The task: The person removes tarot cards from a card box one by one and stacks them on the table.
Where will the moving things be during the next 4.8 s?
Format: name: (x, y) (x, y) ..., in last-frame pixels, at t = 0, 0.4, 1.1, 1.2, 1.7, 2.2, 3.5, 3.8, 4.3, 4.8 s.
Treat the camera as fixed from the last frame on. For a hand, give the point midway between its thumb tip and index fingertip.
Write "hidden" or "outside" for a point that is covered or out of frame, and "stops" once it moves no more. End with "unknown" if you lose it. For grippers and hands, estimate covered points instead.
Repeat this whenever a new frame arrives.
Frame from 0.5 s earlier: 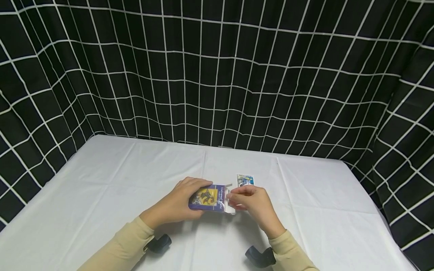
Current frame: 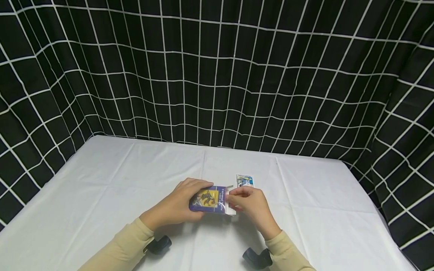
purple tarot card box: (209, 199) (209, 199) (208, 198) (208, 198) (208, 199) (207, 199) (205, 194) stops
tarot card with blue, red and yellow robed figure: hidden hidden (232, 201) (232, 201) (234, 203) (235, 203) (251, 195) (254, 190) (255, 185) (254, 180)
right hand: (236, 190) (238, 190) (244, 187) (245, 186) (248, 188) (253, 189) (273, 185) (275, 184) (273, 185) (270, 187)

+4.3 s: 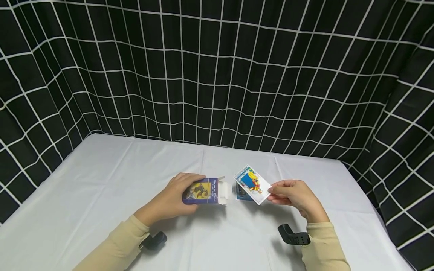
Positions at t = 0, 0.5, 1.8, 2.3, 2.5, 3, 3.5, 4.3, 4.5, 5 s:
tarot card with blue, red and yellow robed figure: (254, 184) (254, 180) (246, 184) stops
right hand: (272, 185) (269, 187) (258, 190) (257, 192) (257, 195) (258, 196) (258, 197) (258, 197) (259, 195) (253, 187)

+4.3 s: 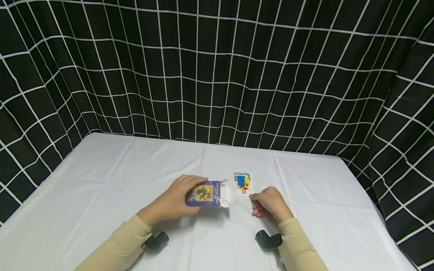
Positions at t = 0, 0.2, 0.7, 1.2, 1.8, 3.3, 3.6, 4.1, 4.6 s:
right hand: (258, 194) (258, 192) (253, 184) (245, 184) (238, 188) (242, 186) (244, 186) (248, 186) (254, 185)

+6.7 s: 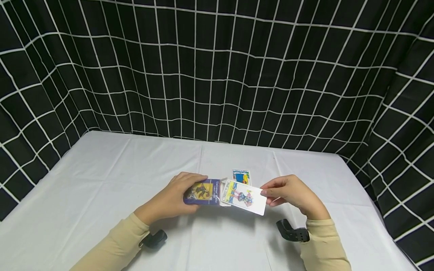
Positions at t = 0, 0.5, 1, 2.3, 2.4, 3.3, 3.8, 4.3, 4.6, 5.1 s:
tarot card with pink and blue figure on yellow ground: (244, 196) (249, 189) (253, 180) (249, 172) (249, 172) (245, 175) (243, 180) stops
right hand: (266, 187) (272, 183) (275, 182) (267, 180) (266, 180) (259, 183) (257, 186) (258, 189) stops

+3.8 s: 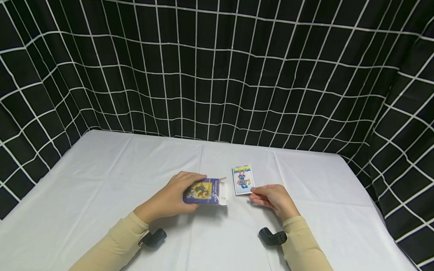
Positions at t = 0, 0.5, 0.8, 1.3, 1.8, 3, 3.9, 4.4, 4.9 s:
right hand: (258, 185) (258, 189) (257, 189) (258, 190) (257, 192) (249, 179) (240, 183) (235, 185) (233, 185)

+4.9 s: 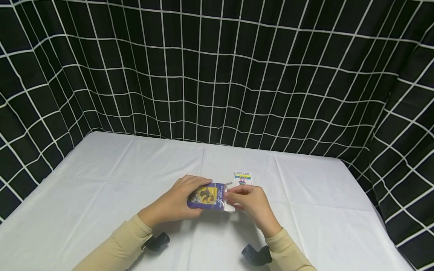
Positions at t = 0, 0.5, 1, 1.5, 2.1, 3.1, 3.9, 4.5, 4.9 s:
pale tarot card with yellow figure and teal band: hidden hidden (231, 198) (232, 200) (236, 199) (242, 196) (248, 189) (252, 180) (250, 178)
right hand: (235, 188) (235, 189) (242, 187) (246, 185) (254, 185) (264, 184) (271, 181) stops

